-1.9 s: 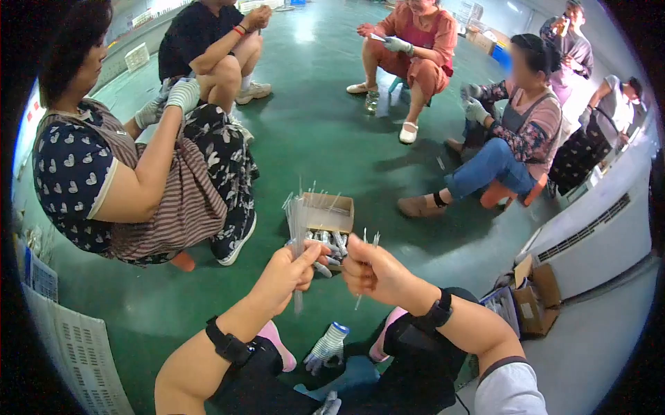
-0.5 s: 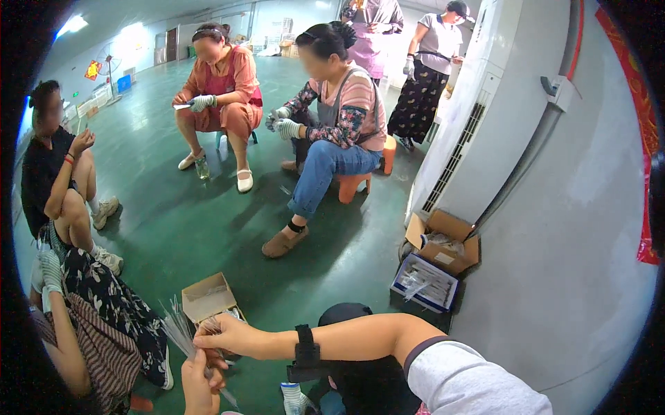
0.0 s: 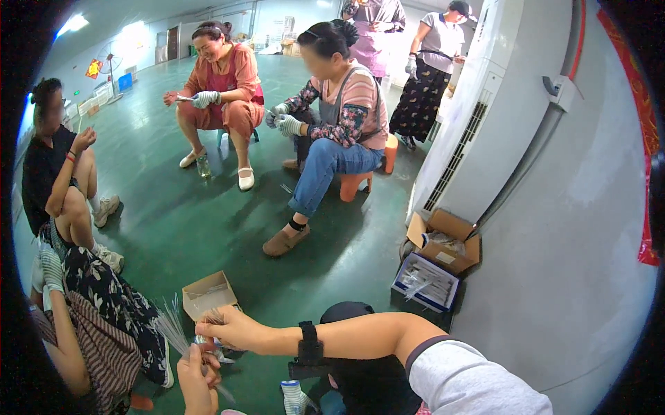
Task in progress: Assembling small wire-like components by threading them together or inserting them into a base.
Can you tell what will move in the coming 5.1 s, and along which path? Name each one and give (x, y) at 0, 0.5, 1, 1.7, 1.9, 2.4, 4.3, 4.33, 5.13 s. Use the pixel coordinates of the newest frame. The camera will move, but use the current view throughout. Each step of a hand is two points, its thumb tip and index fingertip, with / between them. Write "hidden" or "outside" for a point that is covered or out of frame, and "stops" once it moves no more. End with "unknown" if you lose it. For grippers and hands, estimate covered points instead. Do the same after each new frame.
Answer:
bundle of long thin wires: (189, 353) (189, 352) (157, 352) (167, 349) (167, 352) (160, 349) (212, 334) (210, 334) (229, 334)
small bunch of short metal pins: (215, 317) (220, 311) (214, 325) (225, 329) (223, 335) (216, 325) hidden hidden hidden
striped work glove with blue cuff: (296, 398) (296, 398) (296, 398) (296, 398) (296, 398) (296, 398) (291, 385) (287, 383) (306, 394)
left hand: (196, 345)/(212, 348) (198, 347)/(213, 353) (158, 337)/(169, 336) (176, 343)/(189, 345) (176, 349)/(190, 351) (169, 339)/(182, 339) (289, 387)/(281, 387) (282, 383)/(275, 382) outside/(309, 412)
right hand: (198, 330)/(205, 340) (196, 325)/(197, 329) (205, 341)/(219, 350) (210, 353)/(216, 361) (209, 357)/(214, 363) (208, 352)/(212, 357) (234, 293)/(214, 280) (224, 293)/(209, 282) (222, 258)/(223, 278)

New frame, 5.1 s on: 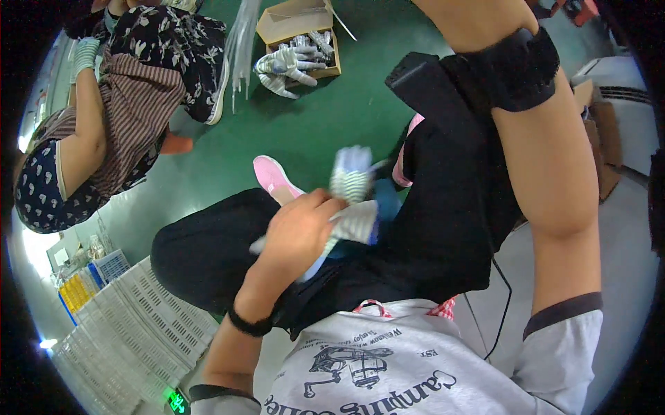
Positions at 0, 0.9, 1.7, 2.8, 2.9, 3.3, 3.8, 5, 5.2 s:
bundle of long thin wires: (244, 36) outside (182, 58) (249, 87) (248, 86) (242, 57) (223, 63) (160, 69) (158, 68)
small bunch of short metal pins: hidden outside outside (258, 17) (253, 24) (266, 1) outside (265, 36) (259, 30)
left hand: (334, 222)/(340, 209) (408, 118)/(423, 99) (384, 146)/(392, 134) (256, 80)/(280, 64) (260, 80)/(278, 61) (243, 51)/(269, 63) (223, 53)/(243, 71) (167, 58)/(186, 53) (175, 61)/(186, 49)
right hand: outside outside (148, 34)/(162, 54) (212, 47)/(220, 71) (211, 53)/(218, 75) (219, 33)/(221, 55) (225, 20)/(226, 36) (220, 69)/(232, 86) (216, 67)/(229, 85)

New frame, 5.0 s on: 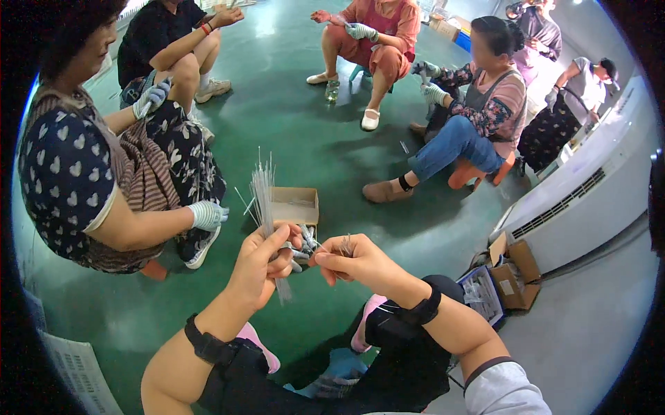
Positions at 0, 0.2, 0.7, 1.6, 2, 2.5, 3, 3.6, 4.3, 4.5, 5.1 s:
bundle of long thin wires: (270, 230) (269, 228) (269, 239) (228, 234) (212, 248) (313, 262) (268, 241) (271, 240) (267, 242) stops
small bunch of short metal pins: (347, 247) (348, 244) (338, 256) hidden hidden (375, 235) (366, 267) (367, 266) (365, 274) (366, 270) (372, 245)
left hand: (283, 228)/(293, 232) (290, 235)/(295, 229) (290, 247)/(290, 242) (240, 222)/(240, 224) (250, 237)/(251, 242) (336, 287)/(335, 286) (302, 250)/(300, 248) (304, 252)/(304, 248) (293, 245)/(296, 248) stops
right hand: (317, 256)/(313, 266) (318, 255)/(314, 265) (316, 268)/(309, 275) (341, 267)/(343, 276) (334, 256)/(320, 270) (346, 238)/(338, 240) (338, 272)/(332, 271) (339, 273)/(332, 264) (340, 269)/(338, 246) (341, 265)/(338, 248) (345, 252)/(338, 254)

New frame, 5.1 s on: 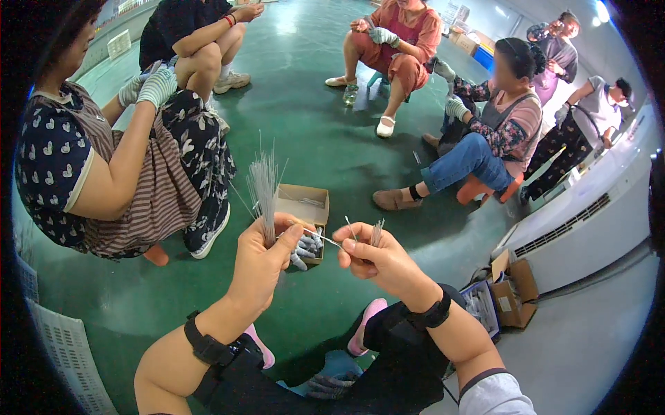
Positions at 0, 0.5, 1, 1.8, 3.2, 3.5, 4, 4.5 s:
small bunch of short metal pins: (376, 237) (376, 248) (369, 269) (375, 253) (371, 265) (373, 263) (372, 255) (371, 254)
right hand: (348, 240)/(340, 242) (343, 251)/(343, 244) (344, 252)/(347, 239) (341, 254)/(343, 243) (343, 257)/(346, 252) (342, 258)/(344, 254) (341, 257)/(340, 261) (340, 263)/(339, 268)

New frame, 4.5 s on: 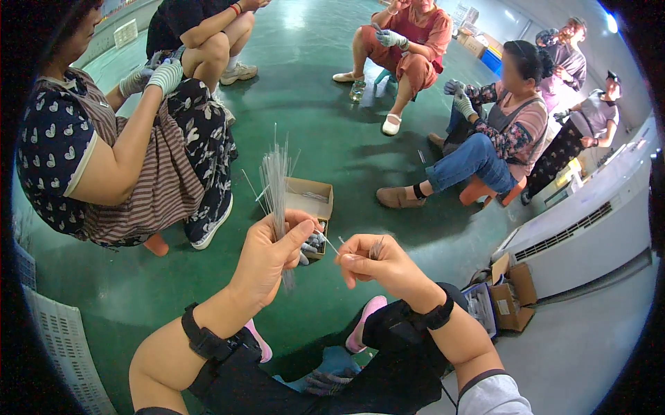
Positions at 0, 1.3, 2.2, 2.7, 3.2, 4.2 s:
bundle of long thin wires: (279, 215) (286, 215) (273, 215) (263, 212) (260, 216) (319, 255)
small bunch of short metal pins: (376, 249) (376, 250) (375, 249) (372, 251) (373, 246) (374, 230)
left hand: (308, 223)/(313, 224) (307, 225)/(315, 232) (298, 217)/(299, 225) (285, 208)/(290, 216) (281, 208)/(288, 216) (326, 245)/(342, 265)
right hand: (344, 257)/(343, 263) (343, 257)/(334, 269) (342, 257)/(334, 264) (341, 256)/(334, 259) (342, 250)/(340, 258) (352, 231)/(350, 236)

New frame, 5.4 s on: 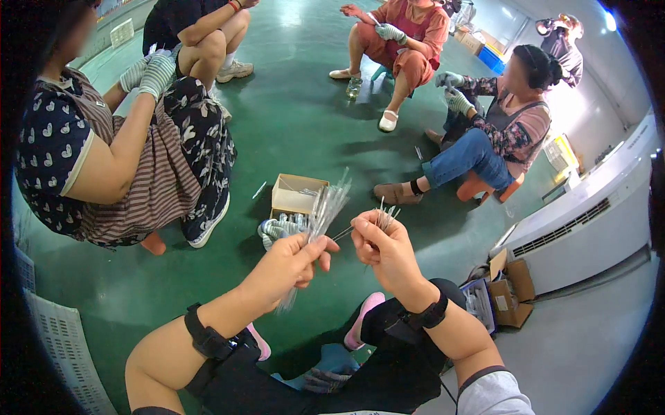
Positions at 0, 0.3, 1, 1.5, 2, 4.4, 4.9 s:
bundle of long thin wires: (312, 244) (309, 243) (296, 240) (295, 233) (302, 234) (271, 217) (277, 221)
small bunch of short metal pins: (384, 220) (383, 224) (394, 211) (353, 246) (353, 245) (362, 242) (360, 242)
left hand: (323, 240)/(334, 252) (323, 240)/(330, 252) (307, 230)/(317, 245) (309, 228)/(318, 242) (320, 239)/(323, 249) (301, 227)/(299, 229) (306, 235)/(307, 232)
right hand: (363, 220)/(358, 225) (359, 227)/(348, 224) (383, 212)/(369, 217) (330, 260)/(326, 269) (330, 257)/(329, 269) (337, 254)/(331, 257) (336, 256)/(332, 264)

